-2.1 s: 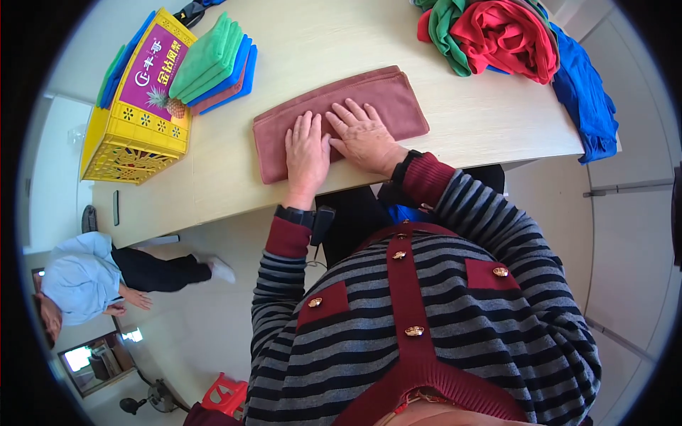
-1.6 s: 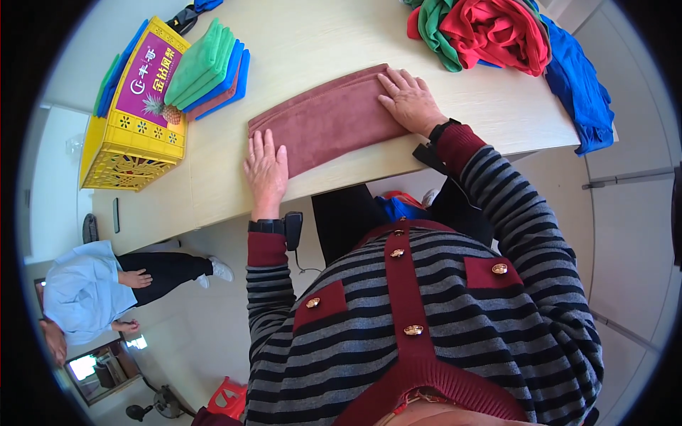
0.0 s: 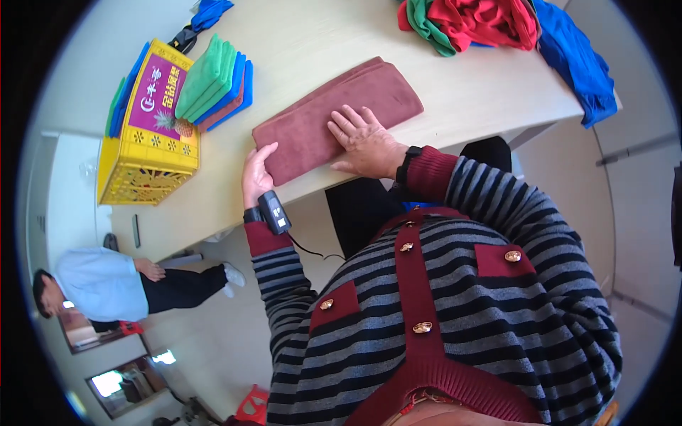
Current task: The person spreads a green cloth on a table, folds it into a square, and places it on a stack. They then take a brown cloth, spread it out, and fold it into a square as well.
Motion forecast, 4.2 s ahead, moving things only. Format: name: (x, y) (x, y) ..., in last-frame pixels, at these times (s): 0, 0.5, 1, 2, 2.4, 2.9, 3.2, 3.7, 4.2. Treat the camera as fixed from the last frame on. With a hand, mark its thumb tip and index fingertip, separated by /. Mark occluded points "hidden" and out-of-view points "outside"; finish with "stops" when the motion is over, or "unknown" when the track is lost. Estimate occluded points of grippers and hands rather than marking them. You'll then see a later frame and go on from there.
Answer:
brown cloth: (336, 117) (340, 113) (355, 105) (348, 110) stops
left hand: (272, 146)/(272, 142) (293, 90)/(295, 89) (371, 80)/(360, 90) (349, 129)/(326, 102) (340, 128)/(321, 107) (324, 106)/(309, 90) (324, 108)/(308, 94) unknown
right hand: (334, 161)/(333, 121) (324, 185)/(319, 144) (341, 190)/(336, 158) (321, 124)/(321, 101) (350, 97)/(351, 76) (331, 105)/(326, 83) (348, 89)/(348, 72) (327, 124)/(322, 100) (364, 98)/(363, 76)

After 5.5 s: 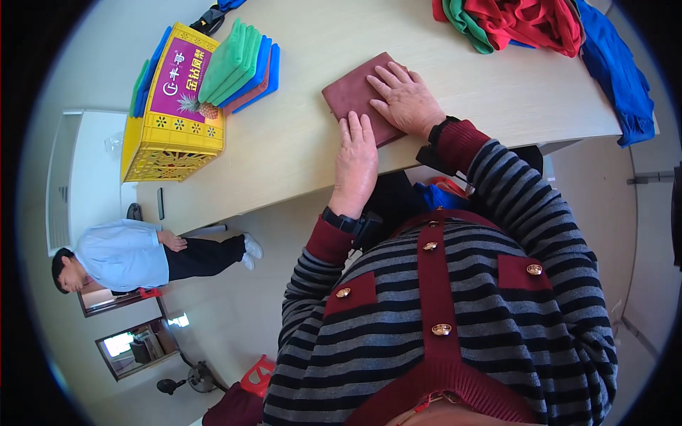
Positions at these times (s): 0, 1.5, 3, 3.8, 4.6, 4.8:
brown cloth: (371, 101) (375, 104) (385, 102) stops
left hand: (362, 145)/(360, 116) (365, 107)/(350, 86) (391, 97)/(375, 76) (359, 103)/(338, 86) (389, 112)/(375, 88) (386, 111)/(373, 86)
right hand: (373, 100)/(371, 75) (379, 83)/(381, 63) (382, 101)/(382, 74) (409, 86)/(415, 60) (392, 84)/(393, 63) (396, 90)/(402, 65)

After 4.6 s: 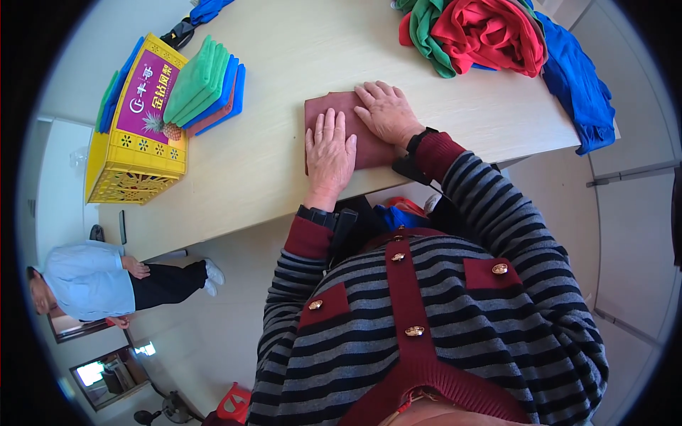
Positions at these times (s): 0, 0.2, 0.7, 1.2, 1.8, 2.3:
brown cloth: (350, 131) (351, 130) (340, 139) (341, 140) (335, 148) (312, 207)
left hand: (353, 137)/(340, 113) (350, 137)/(338, 111) (339, 138)/(322, 117) (344, 148)/(327, 123) (313, 193)/(297, 181) (283, 218)/(289, 204)
right hand: (357, 110)/(359, 88) (361, 116)/(367, 91) (359, 144)/(359, 114) (347, 124)/(345, 100) (354, 134)/(354, 104) (339, 170)/(331, 141)

